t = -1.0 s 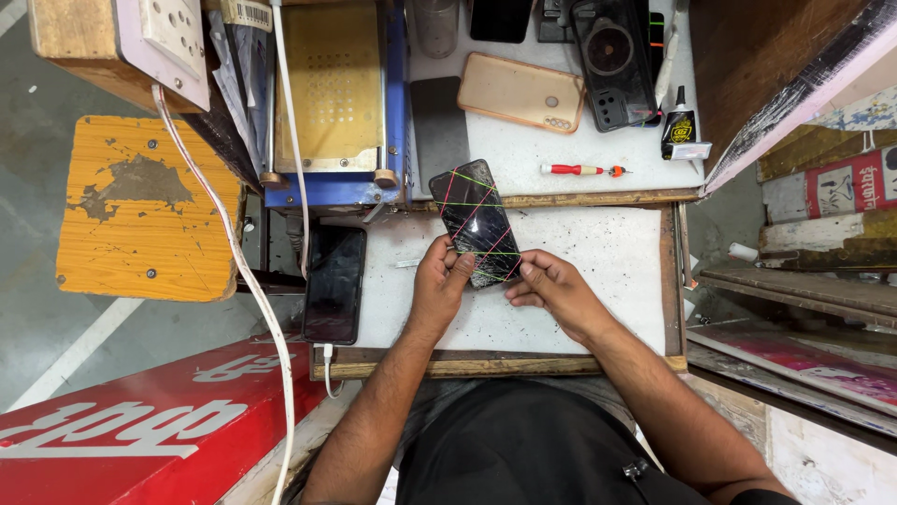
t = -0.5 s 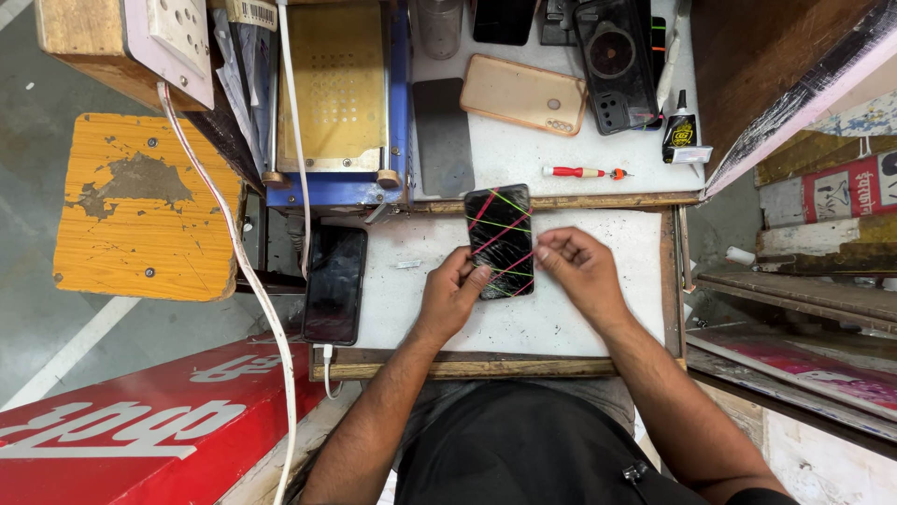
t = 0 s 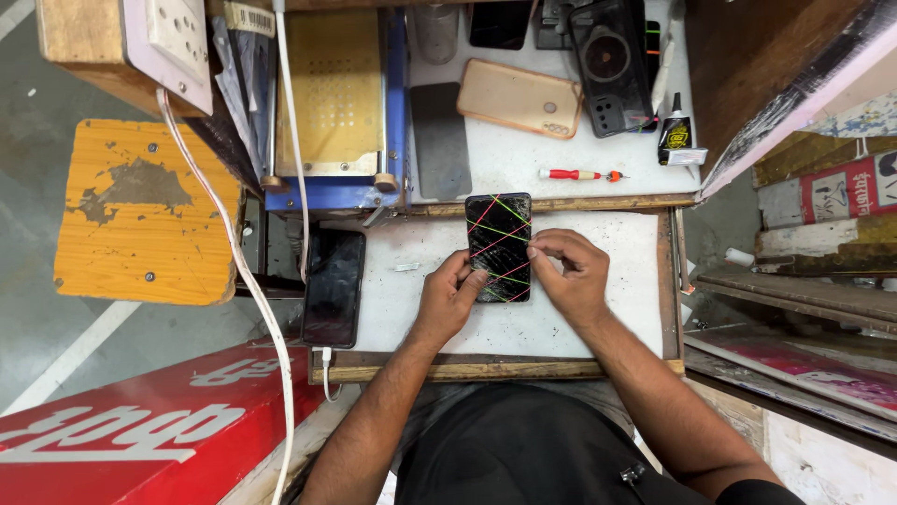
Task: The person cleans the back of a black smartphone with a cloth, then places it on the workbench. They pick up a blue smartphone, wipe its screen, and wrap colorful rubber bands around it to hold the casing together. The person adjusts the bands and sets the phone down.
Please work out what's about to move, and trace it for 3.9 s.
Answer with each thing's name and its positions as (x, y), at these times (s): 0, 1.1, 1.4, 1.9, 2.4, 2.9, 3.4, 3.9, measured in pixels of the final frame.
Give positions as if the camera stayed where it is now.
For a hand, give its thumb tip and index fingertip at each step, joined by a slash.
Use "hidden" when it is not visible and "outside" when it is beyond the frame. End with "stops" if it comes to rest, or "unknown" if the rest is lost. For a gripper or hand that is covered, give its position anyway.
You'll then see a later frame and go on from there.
cracked smartphone wrapped in rubber bands: (499, 247) (480, 243) (500, 245) (496, 250) (497, 255) (492, 258) (502, 242) (521, 249)
left hand: (485, 270)/(487, 254) (474, 259)/(479, 244) (493, 274)/(486, 253) (477, 250)/(462, 236) (470, 227)/(471, 216) (471, 223)/(459, 224) (486, 272)/(492, 261) (511, 267)/(513, 258)
right hand: (530, 248)/(530, 241) (511, 256)/(510, 248) (525, 239)/(516, 218) (521, 245)/(513, 223) (516, 249)/(506, 227) (510, 253)/(501, 231) (530, 238)/(520, 212) (528, 246)/(520, 208)

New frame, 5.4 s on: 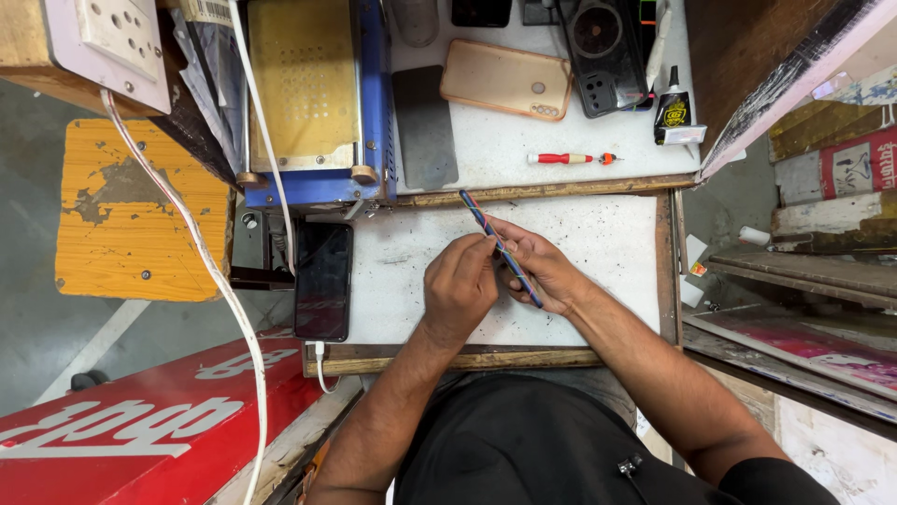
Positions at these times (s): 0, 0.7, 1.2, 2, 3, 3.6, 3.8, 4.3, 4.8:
cracked smartphone wrapped in rubber bands: (500, 248) (492, 235) (499, 231) (469, 227) (478, 237) (447, 220) (444, 221) (494, 236) (498, 246)
left hand: (485, 248)/(487, 237) (467, 254)/(461, 254) (483, 320)/(486, 314) (453, 238)/(460, 225) (460, 248)/(465, 233) (441, 236)/(442, 223) (439, 236)/(441, 222) (468, 260)/(470, 243) (492, 248)/(490, 238)
right hand: (508, 239)/(479, 217) (503, 246)/(521, 197) (513, 234)/(523, 188) (502, 253)/(498, 211) (512, 253)/(500, 228) (492, 271)/(486, 224) (491, 272)/(485, 225) (508, 247)/(494, 219) (514, 251)/(475, 242)

